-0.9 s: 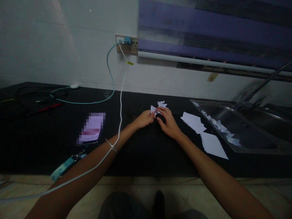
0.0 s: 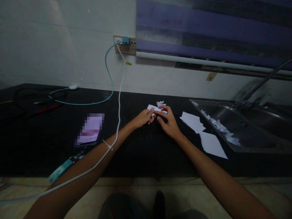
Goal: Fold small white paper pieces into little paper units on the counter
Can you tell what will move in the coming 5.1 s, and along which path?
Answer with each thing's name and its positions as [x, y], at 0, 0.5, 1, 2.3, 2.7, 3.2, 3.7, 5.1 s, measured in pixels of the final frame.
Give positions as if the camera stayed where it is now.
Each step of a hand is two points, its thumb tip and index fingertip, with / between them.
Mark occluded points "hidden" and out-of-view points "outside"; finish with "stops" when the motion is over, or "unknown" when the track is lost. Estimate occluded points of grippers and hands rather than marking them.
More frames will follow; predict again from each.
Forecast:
small folded white paper piece: [154, 109] [156, 113] [156, 113] [158, 111] [158, 110] [155, 112] [157, 111] [154, 117]
left hand: [155, 108]/[154, 120] [157, 113]/[153, 121] [156, 109]/[154, 117] [155, 109]/[157, 109] [154, 109]/[156, 106] [157, 114]/[157, 117] [157, 110]/[158, 115] [155, 109]/[153, 118]
right hand: [159, 116]/[155, 110] [158, 114]/[157, 117] [159, 115]/[158, 117] [161, 112]/[163, 113] [161, 112]/[164, 111] [159, 114]/[161, 113] [160, 113]/[163, 112] [156, 120]/[156, 116]

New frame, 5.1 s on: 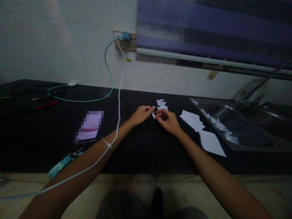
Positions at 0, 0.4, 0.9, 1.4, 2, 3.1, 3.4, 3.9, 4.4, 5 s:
small folded white paper piece: [154, 114] [154, 116] [155, 109] [152, 107] [156, 109] [154, 106] [154, 107] [155, 114] [154, 116] [155, 112]
left hand: [155, 107]/[153, 116] [156, 111]/[153, 119] [155, 116]/[156, 114] [155, 110]/[152, 114] [157, 111]/[153, 117] [159, 106]/[161, 111] [157, 109]/[159, 113] [158, 117]/[158, 119] [159, 119]/[156, 121] [156, 113]/[155, 117]
right hand: [156, 118]/[155, 114] [158, 118]/[158, 116] [158, 113]/[162, 113] [160, 111]/[160, 112] [159, 112]/[158, 112] [158, 115]/[156, 115] [159, 112]/[158, 113] [159, 113]/[157, 114] [157, 115]/[157, 116] [160, 112]/[160, 112]

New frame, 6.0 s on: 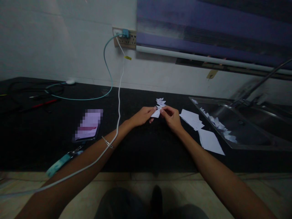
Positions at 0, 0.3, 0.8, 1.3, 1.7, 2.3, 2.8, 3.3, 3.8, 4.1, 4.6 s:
left hand: [157, 109]/[155, 118] [158, 114]/[156, 118] [157, 115]/[156, 119] [157, 116]/[155, 119] [157, 119]/[157, 120] [155, 114]/[153, 116] [161, 111]/[158, 115] [157, 112]/[157, 121] [159, 116]/[157, 124] [159, 120]/[157, 126] [158, 117]/[160, 111]
right hand: [160, 110]/[160, 112] [161, 110]/[161, 114] [160, 111]/[160, 114] [159, 112]/[159, 115] [158, 112]/[157, 114] [158, 114]/[159, 111] [161, 112]/[159, 116] [158, 113]/[154, 109] [156, 112]/[155, 114] [155, 114]/[156, 115] [160, 109]/[160, 111]

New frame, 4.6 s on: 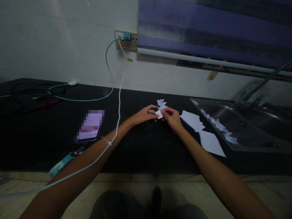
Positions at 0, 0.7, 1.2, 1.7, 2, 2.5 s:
left hand: [159, 118]/[161, 112] [157, 112]/[157, 107] [156, 110]/[155, 110] [156, 110]/[156, 107] [156, 111]/[156, 108] [156, 111]/[157, 112]
right hand: [161, 110]/[161, 113] [161, 112]/[161, 108] [161, 111]/[160, 109] [160, 111]/[163, 106] [160, 112]/[161, 108] [160, 110]/[158, 110]

